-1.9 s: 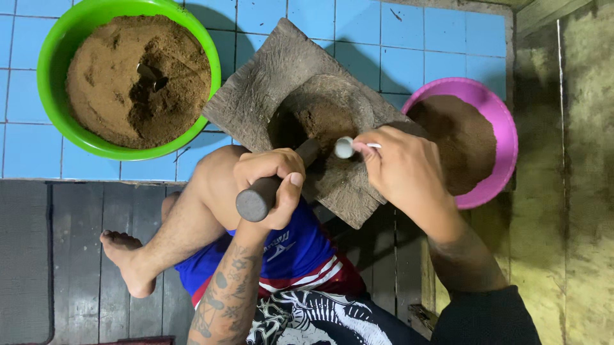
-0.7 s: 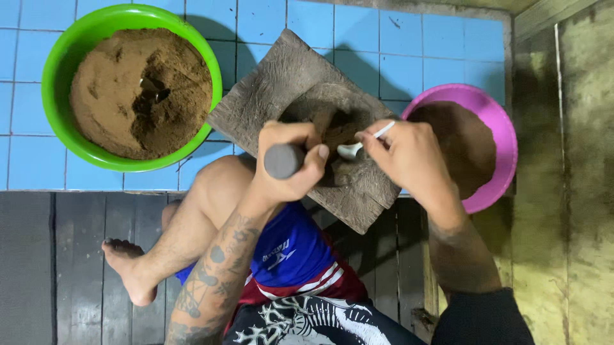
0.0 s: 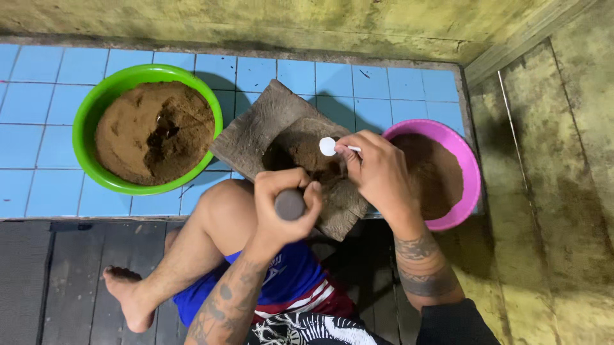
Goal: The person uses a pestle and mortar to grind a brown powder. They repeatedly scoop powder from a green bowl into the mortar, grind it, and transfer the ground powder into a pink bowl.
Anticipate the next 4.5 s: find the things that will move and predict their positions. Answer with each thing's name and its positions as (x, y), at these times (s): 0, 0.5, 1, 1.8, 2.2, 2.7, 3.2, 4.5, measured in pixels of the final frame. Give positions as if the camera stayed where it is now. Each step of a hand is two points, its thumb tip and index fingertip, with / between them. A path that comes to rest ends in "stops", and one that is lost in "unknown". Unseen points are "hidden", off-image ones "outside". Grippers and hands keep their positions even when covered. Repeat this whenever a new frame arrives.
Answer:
dark wooden pestle: (293, 201) (293, 211) (272, 223) (277, 216) (266, 187) (276, 197) (281, 189) (277, 222)
small white plastic spoon: (336, 148) (313, 152) (315, 156) (303, 156) (336, 149) (302, 134) (311, 134) (295, 156)
left hand: (314, 181)/(296, 207) (318, 194)/(304, 214) (303, 201)/(289, 228) (305, 193)/(291, 222) (293, 169)/(283, 191) (300, 180)/(290, 203) (305, 173)/(294, 193) (308, 206)/(295, 232)
right hand: (338, 148)/(338, 147) (320, 146)/(315, 153) (322, 154)/(318, 159) (295, 159)/(301, 166) (335, 141)/(340, 143) (311, 131)/(302, 134) (317, 137)/(307, 134) (296, 147)/(296, 162)

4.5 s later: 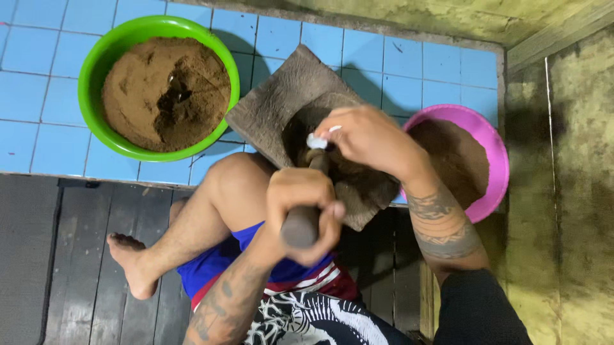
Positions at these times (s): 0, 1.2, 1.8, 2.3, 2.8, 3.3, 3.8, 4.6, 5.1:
dark wooden pestle: (304, 215) (293, 193) (315, 220) (297, 204) (307, 220) (309, 226) (311, 229) (309, 190) (277, 178)
small white plastic spoon: (321, 138) (354, 123) (327, 131) (328, 131) (323, 144) (333, 143) (321, 142) (341, 107) (311, 115)
left hand: (341, 200)/(323, 226) (322, 171)/(311, 198) (351, 203)/(330, 223) (332, 183)/(317, 209) (345, 197)/(318, 226) (351, 206)/(323, 233) (351, 214)/(323, 236) (337, 173)/(319, 195) (310, 156)/(301, 183)
right hand: (324, 127)/(322, 144) (360, 114)/(357, 126) (324, 138)/(324, 143) (324, 131)/(320, 140) (316, 145)/(323, 156) (328, 144)/(333, 152) (321, 144)/(324, 153) (349, 104)/(333, 110) (325, 114)/(312, 122)

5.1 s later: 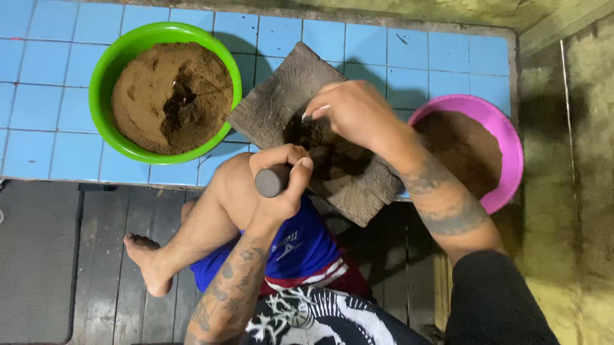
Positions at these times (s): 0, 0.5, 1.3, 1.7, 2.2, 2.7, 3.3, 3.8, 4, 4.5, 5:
dark wooden pestle: (275, 177) (292, 185) (314, 193) (309, 199) (305, 208) (314, 200) (306, 211) (322, 207) (307, 169) (299, 186) (309, 186)
small white plastic spoon: (311, 113) (349, 109) (331, 139) (334, 138) (327, 135) (334, 140) (330, 133) (341, 138) (359, 118) (339, 107) (344, 111)
left hand: (308, 155)/(300, 182) (322, 165)/(308, 192) (345, 179)/(330, 198) (344, 172)/(325, 203) (338, 185)/(316, 213) (350, 183)/(329, 207) (340, 194)/(319, 220) (358, 194)/(336, 213) (334, 155)/(317, 176) (328, 164)/(316, 190) (334, 169)/(321, 189)
right hand: (325, 112)/(312, 120) (360, 114)/(348, 121) (343, 134)/(327, 141) (354, 139)/(333, 145) (324, 132)/(323, 144) (343, 147)/(335, 149) (328, 137)/(326, 145) (345, 136)/(342, 144) (369, 121)/(363, 124) (334, 90)/(337, 99) (346, 114)/(339, 118)

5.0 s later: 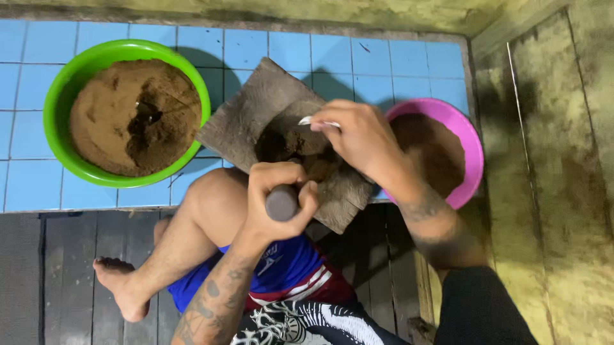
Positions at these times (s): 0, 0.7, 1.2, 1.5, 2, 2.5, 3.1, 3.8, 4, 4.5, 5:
dark wooden pestle: (284, 200) (276, 237) (276, 209) (283, 201) (275, 227) (287, 221) (274, 203) (289, 197) (277, 239) (285, 221) (278, 213)
small white plastic spoon: (316, 122) (307, 140) (325, 167) (335, 152) (324, 119) (332, 141) (318, 118) (316, 125) (320, 148) (307, 150) (299, 146)
left hand: (308, 182)/(296, 203) (312, 213)/(289, 241) (309, 192)/(293, 214) (311, 182)/(294, 202) (309, 211)/(295, 235) (315, 199)/(300, 228) (306, 179)/(296, 201) (314, 173)/(299, 201) (318, 206)/(294, 238) (320, 199)/(296, 224) (309, 191)/(292, 215)
right hand: (318, 124)/(311, 128) (300, 141)/(303, 151) (327, 158)/(326, 161) (338, 144)/(334, 151) (321, 114)/(325, 122) (338, 137)/(330, 141) (323, 118)/(319, 125) (329, 131)/(317, 130) (328, 149)/(315, 154) (307, 152)/(310, 161) (292, 153)/(293, 156)

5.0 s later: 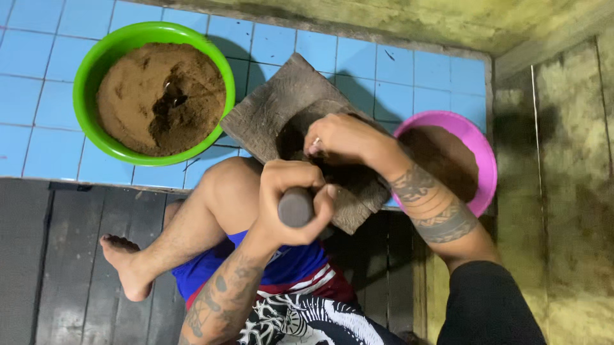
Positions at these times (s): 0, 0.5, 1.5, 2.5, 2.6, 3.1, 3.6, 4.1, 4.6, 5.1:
dark wooden pestle: (296, 203) (295, 192) (291, 176) (292, 192) (289, 190) (252, 167) (283, 188) (320, 218) (290, 213) (299, 205)
small white plastic spoon: (316, 144) (329, 148) (347, 166) (348, 157) (350, 151) (356, 149) (358, 144) (353, 139) (363, 128) (331, 131)
left hand: (329, 185)/(310, 207) (329, 178)/(310, 201) (320, 161)/(303, 181) (321, 172)/(304, 197) (318, 172)/(302, 194) (288, 155)/(275, 177) (317, 175)/(302, 198) (352, 209)/(334, 224) (328, 198)/(302, 222) (329, 189)/(307, 211)
right hand: (308, 150)/(309, 153) (331, 149)/(329, 156) (342, 167)/(344, 164) (354, 148)/(352, 155) (351, 148)/(354, 151) (360, 142)/(363, 145) (366, 137)/(364, 141) (359, 127)/(355, 137) (368, 127)/(361, 130) (336, 128)/(328, 130)

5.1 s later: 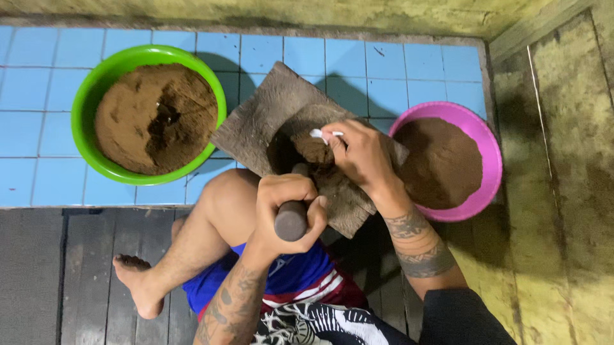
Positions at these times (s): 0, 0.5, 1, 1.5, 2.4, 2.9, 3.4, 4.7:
dark wooden pestle: (293, 213) (291, 216) (281, 216) (283, 221) (277, 231) (280, 232) (285, 235) (292, 196)
small white plastic spoon: (324, 134) (326, 131) (328, 139) (345, 125) (322, 150) (315, 142) (326, 148) (320, 124)
left hand: (322, 195)/(302, 218) (324, 201)/(300, 222) (314, 190)/(299, 222) (322, 201)/(304, 229) (314, 208)/(292, 240) (321, 211)/(294, 238) (327, 210)/(300, 239) (320, 187)/(305, 205)
right hand: (329, 131)/(321, 134) (327, 129)/(327, 126) (330, 132)/(329, 135) (350, 117)/(345, 123) (325, 146)/(321, 153) (313, 144)/(316, 154) (328, 147)/(325, 156) (334, 122)/(316, 129)

